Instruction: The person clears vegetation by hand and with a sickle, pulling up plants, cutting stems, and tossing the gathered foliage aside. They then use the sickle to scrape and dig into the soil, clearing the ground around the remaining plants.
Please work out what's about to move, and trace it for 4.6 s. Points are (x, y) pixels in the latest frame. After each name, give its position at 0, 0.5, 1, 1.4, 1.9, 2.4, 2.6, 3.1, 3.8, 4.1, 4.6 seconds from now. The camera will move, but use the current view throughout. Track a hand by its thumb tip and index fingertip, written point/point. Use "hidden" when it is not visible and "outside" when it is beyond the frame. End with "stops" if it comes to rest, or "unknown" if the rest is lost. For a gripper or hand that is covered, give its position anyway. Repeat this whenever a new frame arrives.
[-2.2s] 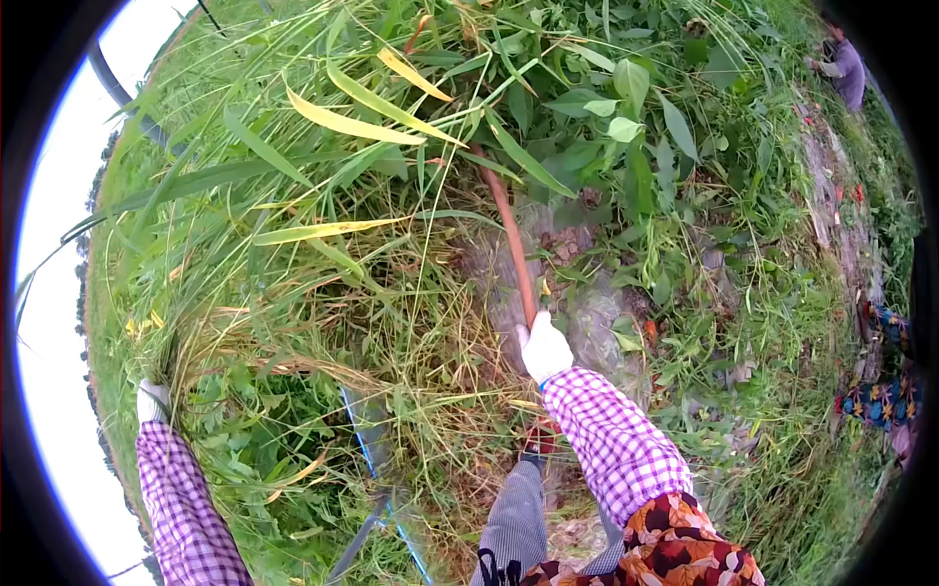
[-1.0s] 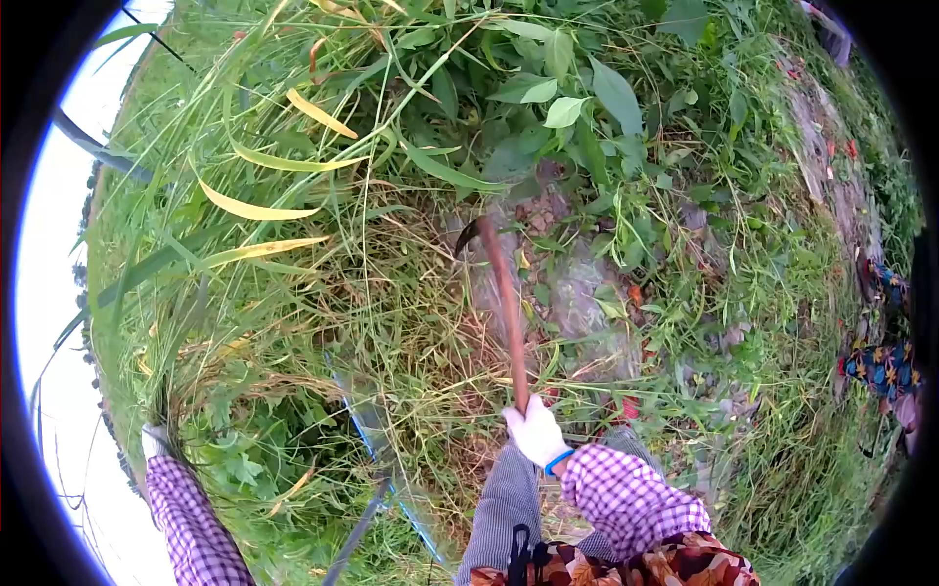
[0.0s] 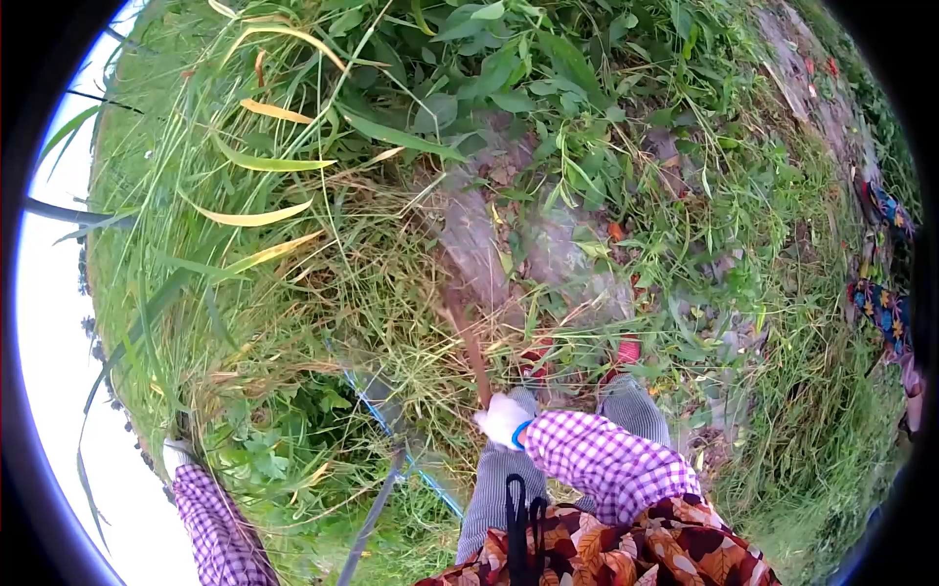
sickle with wooden handle: (468, 340) (443, 377) (684, 363) (808, 583) (834, 477) (812, 354) (782, 365) (692, 350) (292, 320) (345, 320) (779, 346)
bunch of long grass with yellow blades: (205, 278) (234, 267) (229, 276) (221, 303) (140, 342) (135, 462) (144, 477) (177, 476) outside hidden hidden
left hand: (177, 433)/(176, 436) (202, 422)/(198, 426) (214, 427)/(213, 431) (218, 433)/(218, 432) (219, 441)/(205, 432) (243, 489)/(235, 483) (279, 486)/(266, 478) (286, 513)/(285, 511) (295, 543)/(273, 517) (207, 485)/(197, 480) (100, 364)/(91, 352)
right hand: (475, 414)/(492, 415) (475, 469)/(485, 475) (711, 443)/(727, 433) outside (781, 518)/(779, 521) (779, 483)/(793, 472) (754, 490)/(768, 474) (716, 536)/(745, 494) (479, 460)/(526, 403) (483, 497)/(521, 482) (693, 486)/(693, 485)

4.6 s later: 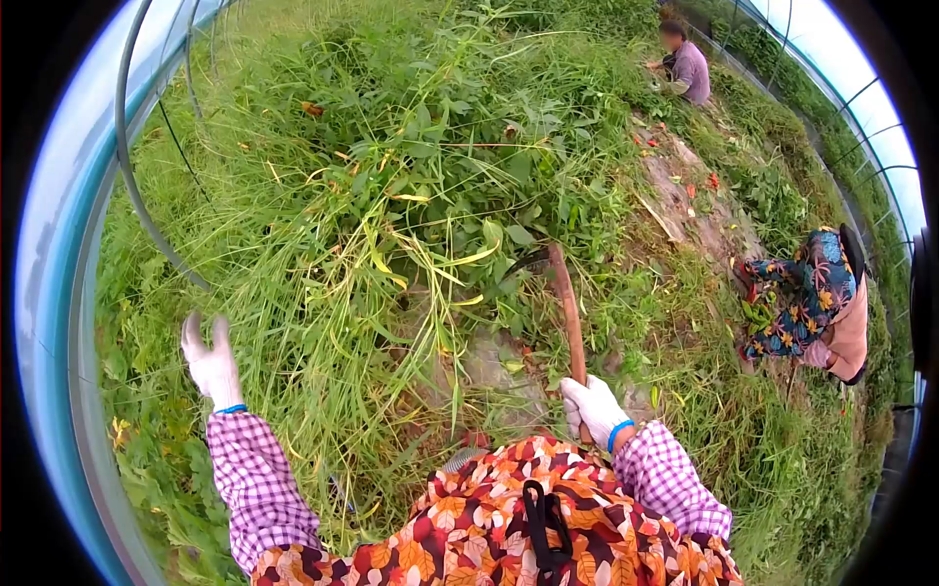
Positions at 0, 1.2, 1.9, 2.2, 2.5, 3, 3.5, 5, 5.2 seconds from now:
sickle with wooden handle: (571, 315) (638, 372) (588, 300) (521, 273) (502, 307) (493, 326) (485, 319) (514, 348) (524, 341)
bunch of long grass with yellow blades: (337, 315) (320, 301) (344, 258) stops
left hand: (215, 318)/(191, 311) (293, 361)/(290, 359) (367, 426)/(369, 433) (386, 456)/(383, 461) (416, 449)/(411, 450) (501, 308)/(497, 293) (435, 273)/(430, 265) (492, 276)/(468, 251) (491, 279)/(470, 267)
right hand: (564, 382)/(568, 391) (629, 425)/(629, 438) (582, 361)/(589, 368) (536, 330)/(543, 329) (524, 357)/(529, 356) (514, 372)/(518, 375) (486, 374)/(488, 385) (526, 401)/(533, 404) (534, 391)/(545, 387)

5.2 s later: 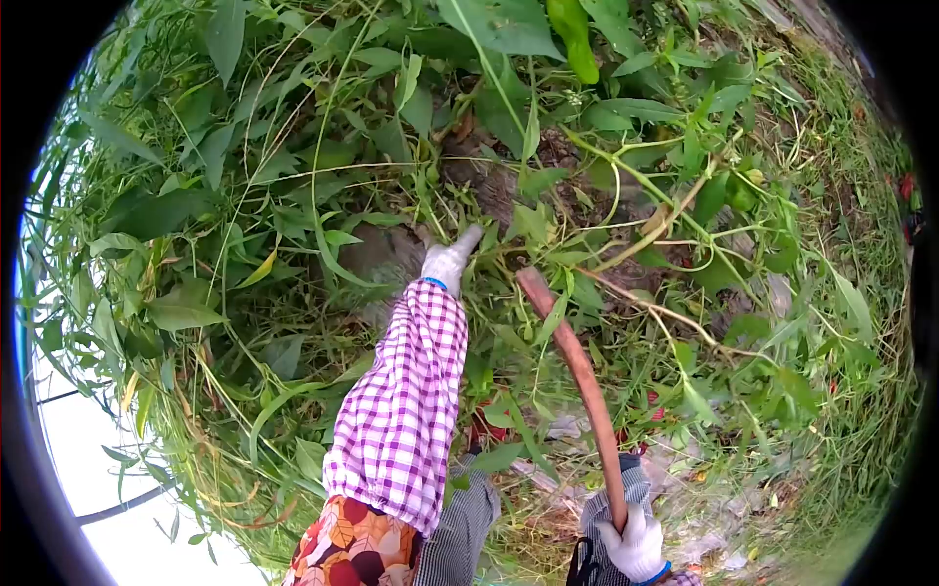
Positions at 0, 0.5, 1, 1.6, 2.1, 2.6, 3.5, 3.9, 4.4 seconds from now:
sickle with wooden handle: (584, 378) (640, 317) (516, 277) (500, 267) (572, 293) (631, 390) (627, 312) (542, 304) (831, 464)
bunch of leafy green weeds: (477, 234) (490, 233) (444, 258) (425, 247) (448, 273) (507, 345) (558, 303) (501, 326) (587, 489)
left hand: (478, 241)/(434, 228) (507, 242)/(465, 250) (433, 296)/(451, 272) (412, 256)/(410, 247) (426, 316)/(422, 308) (471, 386)/(468, 380) (537, 320)/(523, 303) (483, 354)/(465, 336) (527, 554)/(500, 528)
right hand: (603, 521)/(627, 507) (591, 519)/(617, 493) (530, 439)/(558, 429) (530, 396)/(553, 386) (598, 518)/(627, 502) (664, 540)/(690, 530) (625, 491)/(649, 477) (623, 438)/(644, 421) outside

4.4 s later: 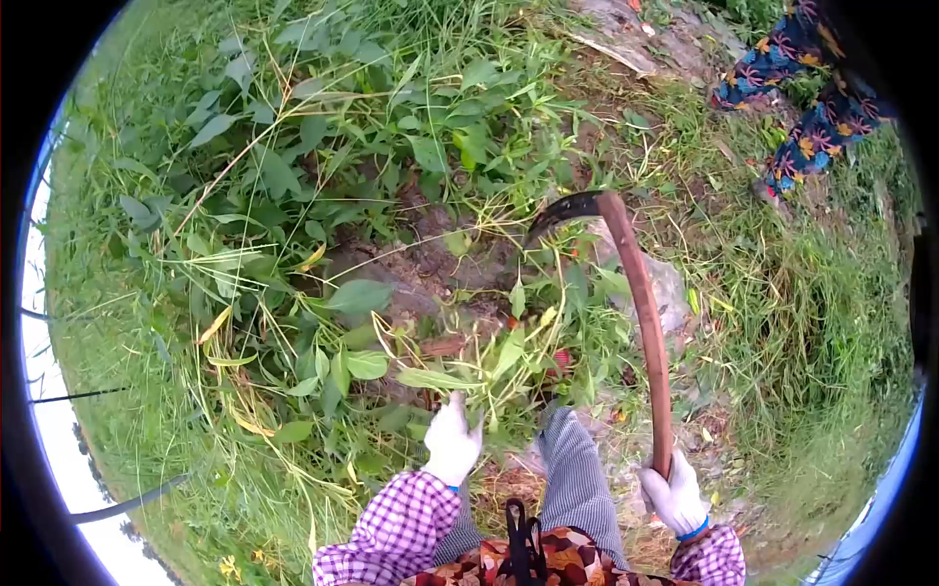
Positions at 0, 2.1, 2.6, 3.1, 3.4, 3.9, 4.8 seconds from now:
sickle with wooden handle: (644, 305) hidden (702, 311) (688, 496) (665, 498) (705, 477) (727, 353)
bunch of leafy green weeds: (499, 352) hidden hidden outside hidden (889, 379) (847, 360)

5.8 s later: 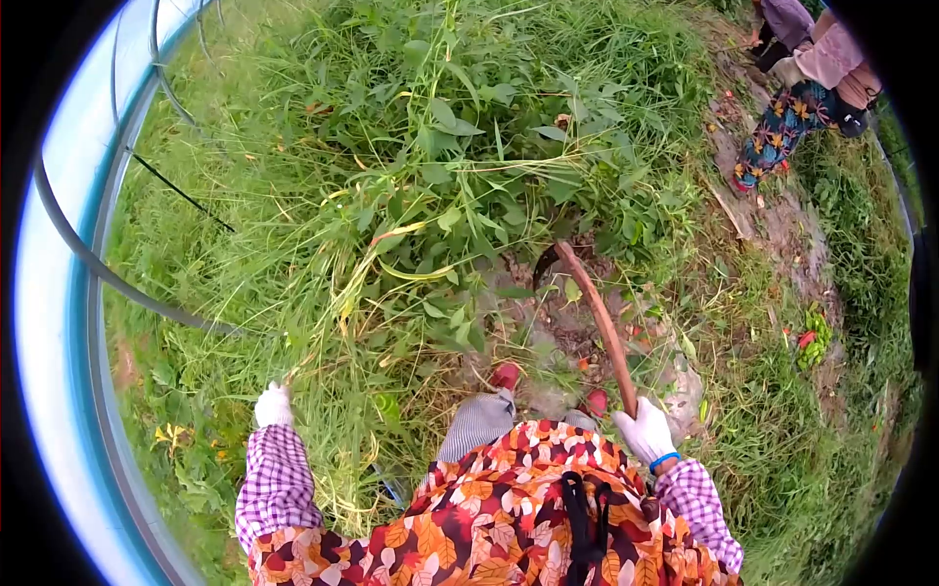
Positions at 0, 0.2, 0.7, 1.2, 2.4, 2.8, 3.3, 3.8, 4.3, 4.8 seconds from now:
sickle with wooden handle: (600, 315) (553, 295) (429, 261) (474, 301) (572, 311) (577, 285) (603, 265) (544, 302) (542, 293) (613, 346)
bunch of long grass with yellow blades: (337, 300) (336, 295) (333, 322) (428, 243) hidden hidden hidden hidden hidden hidden
leafy pepper plant: (455, 249) (455, 249) (455, 249) (455, 249) (590, 222) (566, 169) (493, 178) (448, 199) (447, 202) (489, 213)
left hand: (280, 410)/(280, 395) (277, 426)/(276, 412) (291, 440)/(289, 429) (500, 267)/(510, 254) (602, 276)/(608, 264) (545, 216)/(566, 194) (484, 233)/(482, 217) (463, 258)/(461, 244) (459, 265)/(459, 244) (479, 274)/(482, 256)
right hand: (617, 414)/(633, 413) (589, 386)/(608, 383) (464, 315)/(477, 305) (480, 347)/(489, 351) (553, 335)/(549, 344) (552, 335)/(548, 346) (566, 304)/(558, 313) (517, 335)/(514, 344) (525, 328)/(524, 340) (579, 396)/(577, 405)

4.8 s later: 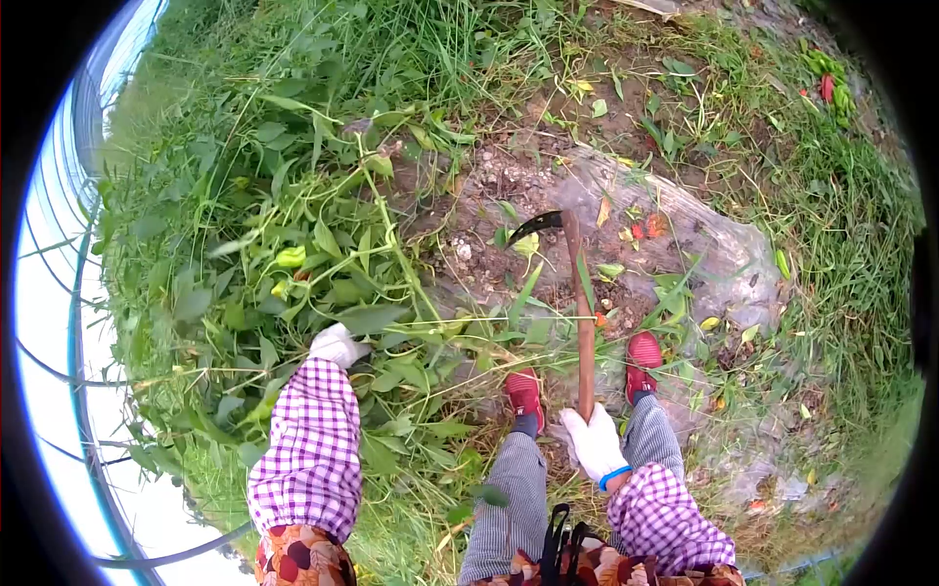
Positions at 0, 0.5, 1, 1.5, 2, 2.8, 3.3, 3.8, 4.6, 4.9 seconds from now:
sickle with wooden handle: (584, 308) (694, 365) (784, 345) (878, 391) (752, 520) (777, 498) (762, 457) (750, 483) (721, 332) (652, 346)
leafy pepper plant: (337, 271) (222, 223) (39, 294) hidden hidden hidden (419, 202) hidden hidden hidden
left hand: (368, 346)/(362, 321) (293, 400)/(268, 338) (66, 408)/(47, 367) unknown
right hand: (565, 414)/(575, 420) (679, 538)/(701, 516) (798, 498)/(821, 489) (817, 468)/(819, 466) (706, 532)/(704, 534) (730, 519)/(717, 535) (708, 507)/(695, 509) (702, 508)/(690, 506) (710, 455)/(716, 461) (657, 459)/(670, 460)

